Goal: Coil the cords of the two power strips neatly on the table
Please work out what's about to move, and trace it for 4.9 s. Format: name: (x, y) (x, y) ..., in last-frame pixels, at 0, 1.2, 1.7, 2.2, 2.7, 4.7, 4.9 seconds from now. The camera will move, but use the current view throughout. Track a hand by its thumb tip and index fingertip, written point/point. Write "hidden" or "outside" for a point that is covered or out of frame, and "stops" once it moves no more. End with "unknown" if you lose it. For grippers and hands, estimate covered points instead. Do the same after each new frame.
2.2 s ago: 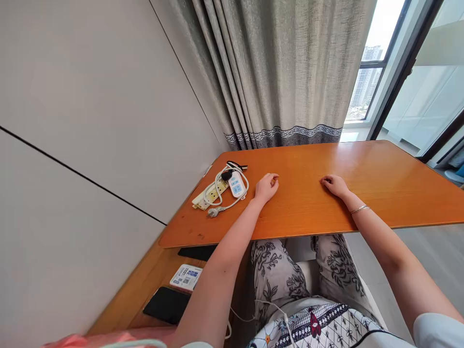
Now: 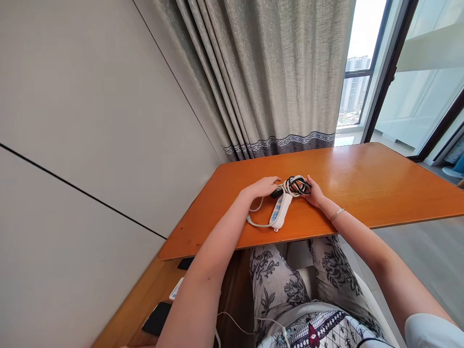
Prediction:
cream power strip with black cord: hidden (262, 188) (263, 187) (264, 183) (267, 183) (270, 181) (271, 181)
white power strip with blue sockets and white cord: (280, 211) (282, 210) (280, 207) (280, 202) (281, 206) (290, 203) (289, 204)
left hand: (277, 186)/(281, 181) (290, 182)/(289, 178) (287, 174)/(286, 171) (283, 162)/(280, 156) (310, 168)/(306, 161) (291, 172)/(295, 173) (283, 159)/(288, 159)
right hand: (305, 175)/(302, 181) (303, 179)/(301, 175) (303, 180)/(303, 176) (303, 179)/(304, 175) (317, 170)/(315, 171) (344, 168)/(339, 168) (345, 170)/(342, 170)

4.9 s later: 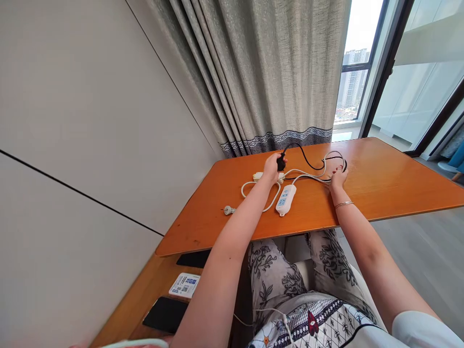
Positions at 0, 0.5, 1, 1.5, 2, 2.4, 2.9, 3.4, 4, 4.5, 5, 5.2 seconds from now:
cream power strip with black cord: (267, 177) (270, 178) (268, 177) (268, 177) (280, 173) (285, 164) (296, 168) (299, 168) (311, 157) (286, 191) (278, 185) (282, 179)
left hand: (278, 155)/(284, 155) (249, 140)/(254, 141) (221, 139)/(227, 140) (232, 144)/(236, 145) (261, 153)/(261, 156) (297, 179)/(295, 176) (301, 195)/(303, 188) (299, 167)/(292, 161) (292, 146)/(294, 146) (271, 121)/(276, 135) (260, 123)/(261, 136) (275, 130)/(273, 141)
right hand: (341, 165)/(338, 165) (337, 162)/(335, 161) (326, 166)/(328, 170) (319, 184)/(324, 182) (313, 141)/(310, 138) (303, 102)/(299, 97) (308, 80)/(303, 80) (304, 69)/(302, 73) (324, 28)/(324, 24) (311, 110)/(309, 113) (316, 178)/(301, 169) (309, 179)/(303, 176)

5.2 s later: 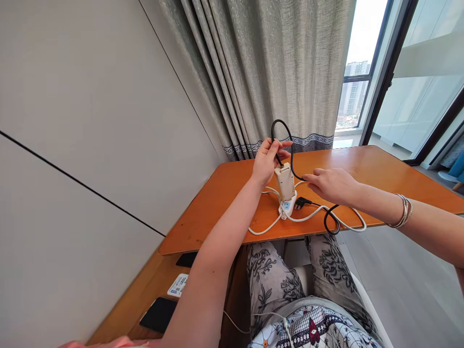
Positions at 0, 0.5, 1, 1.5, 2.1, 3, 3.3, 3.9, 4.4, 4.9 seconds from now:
cream power strip with black cord: (285, 182) (297, 207) (298, 216) (296, 220) (292, 217) (288, 212) (293, 218) (293, 226) (294, 227) (297, 229)
left hand: (281, 137)/(278, 146) (307, 162)/(300, 169) (307, 167)/(304, 184) (287, 161)/(282, 183) (269, 158)/(268, 179) (264, 152)/(269, 179) (288, 161)/(288, 183) (285, 165)/(279, 187) (287, 166)/(287, 183) (292, 161)/(286, 187)
right hand: (310, 183)/(305, 180) (299, 180)/(298, 168) (304, 174)/(309, 174) (310, 170)/(305, 172) (327, 171)/(318, 166) (314, 201)/(304, 196) (296, 192)/(292, 190) (303, 177)/(294, 156) (305, 173)/(298, 175) (304, 171)/(315, 180)

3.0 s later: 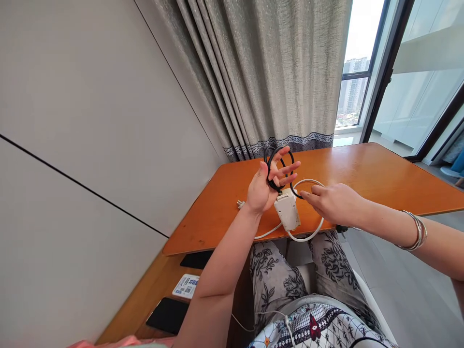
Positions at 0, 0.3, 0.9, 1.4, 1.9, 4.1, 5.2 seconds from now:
cream power strip with black cord: (288, 210) (293, 216) (293, 224) (293, 225) (297, 227) (302, 232) (293, 224)
left hand: (262, 151)/(267, 178) (286, 159)/(287, 181) (284, 163)/(278, 185) (286, 164)/(286, 182) (290, 159)/(285, 185) unknown
right hand: (314, 199)/(303, 195) (295, 190)/(291, 188) (302, 175)/(292, 155) (304, 171)/(297, 173) (302, 169)/(314, 178) (276, 209)/(276, 175) (304, 196)/(299, 188)

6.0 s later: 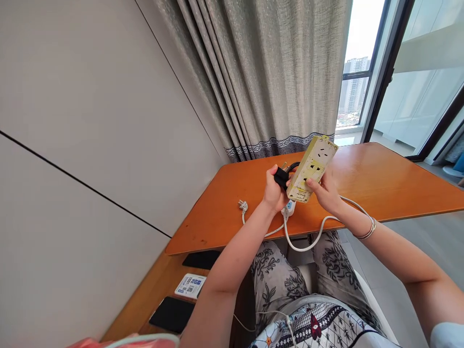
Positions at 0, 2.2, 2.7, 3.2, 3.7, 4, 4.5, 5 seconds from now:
cream power strip with black cord: (312, 168) hidden (351, 153) stops
left hand: (275, 161)/(290, 173) (287, 184)/(289, 191) (288, 185)/(289, 192) (288, 185)/(289, 192) (287, 185)/(289, 191) (279, 186)/(285, 183) (278, 186)/(279, 190) (269, 179)/(271, 181)

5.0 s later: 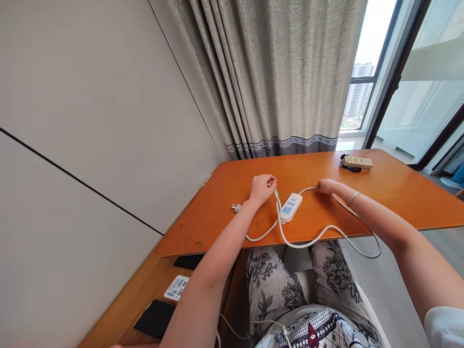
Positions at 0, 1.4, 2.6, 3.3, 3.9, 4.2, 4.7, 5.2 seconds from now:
white power strip with blue sockets and white cord: (290, 207) (283, 196) (293, 247) (286, 243) (298, 236) (296, 228) (284, 208) (297, 239)
left hand: (273, 181)/(274, 184) (292, 171)/(296, 157) (289, 179)/(282, 199) (288, 173)/(283, 195) (282, 171)/(281, 197) (263, 160)/(282, 178) (268, 169)/(275, 185) (302, 181)/(304, 202)
right hand: (316, 192)/(317, 190) (319, 191)/(313, 186) (314, 190)/(308, 188) (330, 183)/(321, 178) (308, 206)/(302, 192) (307, 221)/(304, 201) (322, 204)/(311, 199) (303, 196)/(299, 185)

